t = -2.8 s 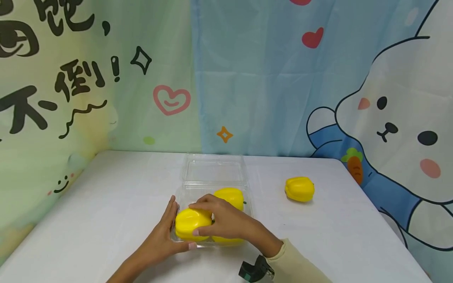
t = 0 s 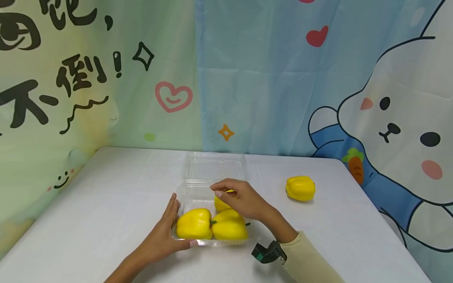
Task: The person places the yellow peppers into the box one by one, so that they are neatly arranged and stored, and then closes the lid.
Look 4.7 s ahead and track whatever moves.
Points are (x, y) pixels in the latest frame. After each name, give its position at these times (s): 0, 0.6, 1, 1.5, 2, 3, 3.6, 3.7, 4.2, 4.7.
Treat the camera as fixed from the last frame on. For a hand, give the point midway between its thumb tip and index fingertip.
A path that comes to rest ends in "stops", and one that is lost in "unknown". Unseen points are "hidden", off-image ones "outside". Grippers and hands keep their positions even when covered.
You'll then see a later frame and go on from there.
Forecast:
right hand: (220, 190) (232, 181) (242, 176) (249, 173) (261, 169) (289, 162) (305, 162) (307, 163) (307, 173) (304, 179)

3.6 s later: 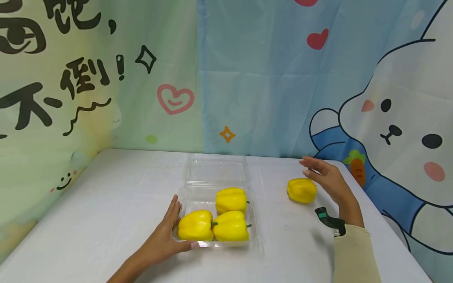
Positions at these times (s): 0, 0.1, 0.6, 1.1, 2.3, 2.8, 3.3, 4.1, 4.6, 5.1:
yellow bell pepper: (302, 190) (302, 190) (302, 190) (302, 190) (299, 188) (291, 183) (282, 175) (273, 170) (257, 171) (251, 173)
right hand: (306, 164) (309, 164) (308, 174) (305, 181) (303, 178) (296, 174) (289, 166) (280, 162) (264, 164) (260, 165)

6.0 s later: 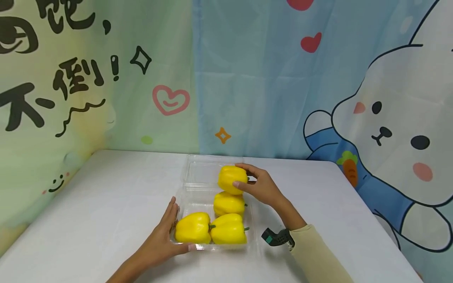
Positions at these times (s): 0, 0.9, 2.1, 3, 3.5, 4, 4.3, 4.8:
yellow bell pepper: (233, 180) (216, 181) (197, 196) (199, 200) stops
right hand: (241, 173) (224, 175) (203, 189) (205, 193) (206, 193) (207, 195) stops

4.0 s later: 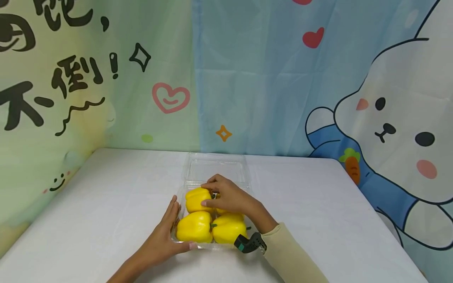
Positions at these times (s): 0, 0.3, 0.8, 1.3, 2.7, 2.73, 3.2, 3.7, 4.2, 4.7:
right hand: (208, 193) (210, 193) (211, 194) (210, 194) (238, 167) (239, 167) (249, 165) (255, 169) stops

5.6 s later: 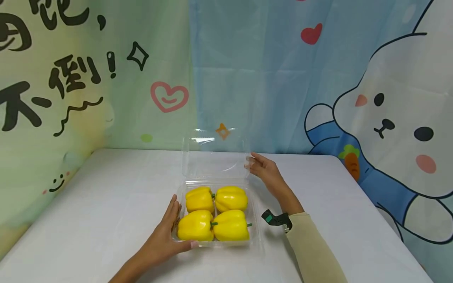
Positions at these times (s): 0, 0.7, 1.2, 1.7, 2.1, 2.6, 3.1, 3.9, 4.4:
clear plastic box with hinged lid: (215, 196) (216, 194) (216, 195) (215, 197) (216, 197) (216, 199) (216, 199) (216, 205) (215, 209)
left hand: (195, 216) (194, 216) (195, 216) (194, 216) (195, 216) (194, 216) (195, 216) (193, 213) (176, 200)
right hand: (256, 157) (258, 148) (258, 146) (260, 144) (261, 142) (262, 144) (261, 148) (267, 168) (270, 187)

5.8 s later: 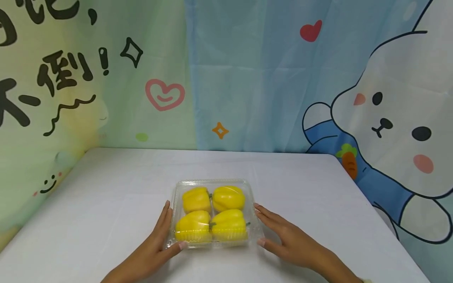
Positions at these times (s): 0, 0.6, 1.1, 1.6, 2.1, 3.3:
left hand: (186, 220) (186, 219) (178, 230) (180, 237) stops

